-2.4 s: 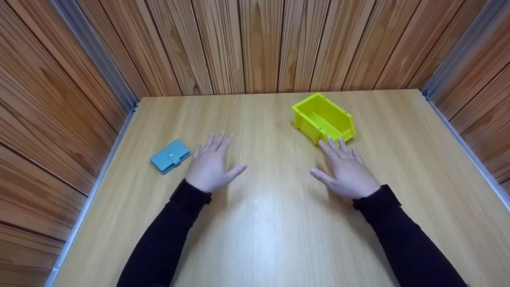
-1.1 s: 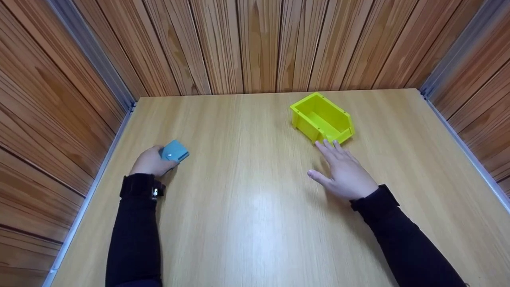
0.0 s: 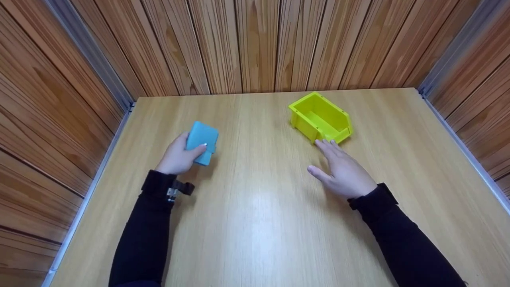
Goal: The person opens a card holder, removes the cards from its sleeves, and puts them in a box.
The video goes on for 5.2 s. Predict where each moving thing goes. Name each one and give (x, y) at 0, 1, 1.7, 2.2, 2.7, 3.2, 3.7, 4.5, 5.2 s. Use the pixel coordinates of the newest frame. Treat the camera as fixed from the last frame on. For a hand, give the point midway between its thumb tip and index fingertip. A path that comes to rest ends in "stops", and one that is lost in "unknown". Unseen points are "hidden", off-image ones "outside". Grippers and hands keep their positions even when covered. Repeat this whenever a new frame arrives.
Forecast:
light blue card holder: (202, 143) (264, 160) (276, 170) (276, 172) (277, 175) (276, 174) (271, 169) (274, 170) (275, 170)
left hand: (203, 140) (266, 155) (276, 164) (277, 166) (278, 169) (277, 170) (271, 163) (273, 163) (275, 165)
right hand: (316, 155) (315, 150) (284, 173) (281, 174) (283, 177) (284, 176) (294, 167) (291, 164) (289, 166)

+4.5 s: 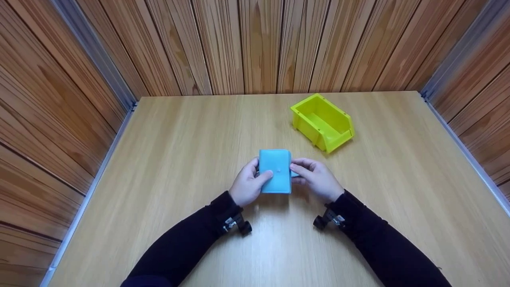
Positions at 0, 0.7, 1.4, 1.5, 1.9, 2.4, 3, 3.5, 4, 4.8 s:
left hand: (274, 164) (276, 166) (287, 176) (288, 181) (290, 186) (284, 181) (267, 174) (262, 174) (256, 174) (254, 169)
right hand: (292, 165) (290, 167) (290, 169) (289, 171) (288, 173) (291, 171) (301, 170) (302, 174) (305, 171) (281, 173)

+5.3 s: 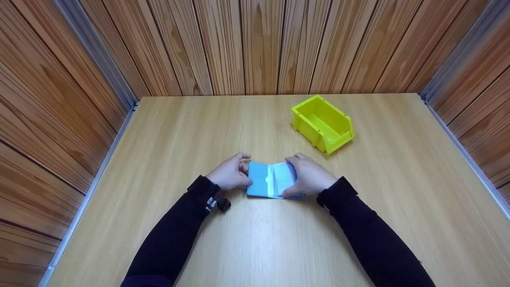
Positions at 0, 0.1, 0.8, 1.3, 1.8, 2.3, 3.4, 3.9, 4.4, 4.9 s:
blue card with black stripe: hidden hidden hidden hidden (288, 180) (287, 180) (285, 179) (272, 177) (264, 179) (265, 179)
right hand: (287, 177) (287, 176) (275, 171) (266, 197) (290, 172) (292, 178) (292, 171) (274, 175) (268, 195) (274, 175)

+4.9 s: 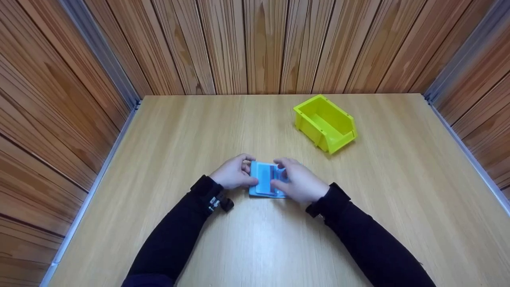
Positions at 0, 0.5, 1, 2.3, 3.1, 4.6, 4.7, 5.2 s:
blue card with black stripe: (267, 179) (268, 179) (269, 179) (281, 178) (295, 159) (335, 124) (332, 125) (325, 129)
right hand: (276, 174) (282, 168) (279, 171) (292, 172) (307, 156) (347, 123) (345, 124) (339, 128)

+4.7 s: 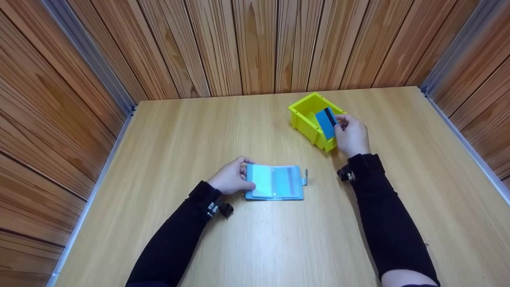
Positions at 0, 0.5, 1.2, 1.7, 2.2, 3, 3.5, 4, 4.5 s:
blue card with black stripe: (328, 123) (321, 127) stops
blue card with printed front: (286, 182) (286, 182) (286, 182) (286, 182) (286, 180) (284, 180) (284, 180) (282, 180) (272, 178)
right hand: (340, 121) (334, 125) (333, 114) (298, 153) (288, 175) (287, 180) (287, 180) (284, 171) (272, 171)

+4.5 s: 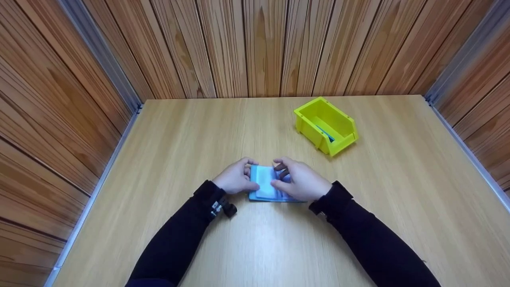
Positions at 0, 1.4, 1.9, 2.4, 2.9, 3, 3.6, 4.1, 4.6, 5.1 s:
blue card with printed front: (276, 180) (268, 182) (268, 182) (268, 182) (270, 182) (272, 182) (286, 175) (308, 140) (342, 122) (338, 129)
right hand: (276, 173) (281, 169) (278, 171) (280, 171) (280, 178) (282, 178) (294, 168) (320, 141) (353, 123) (348, 132)

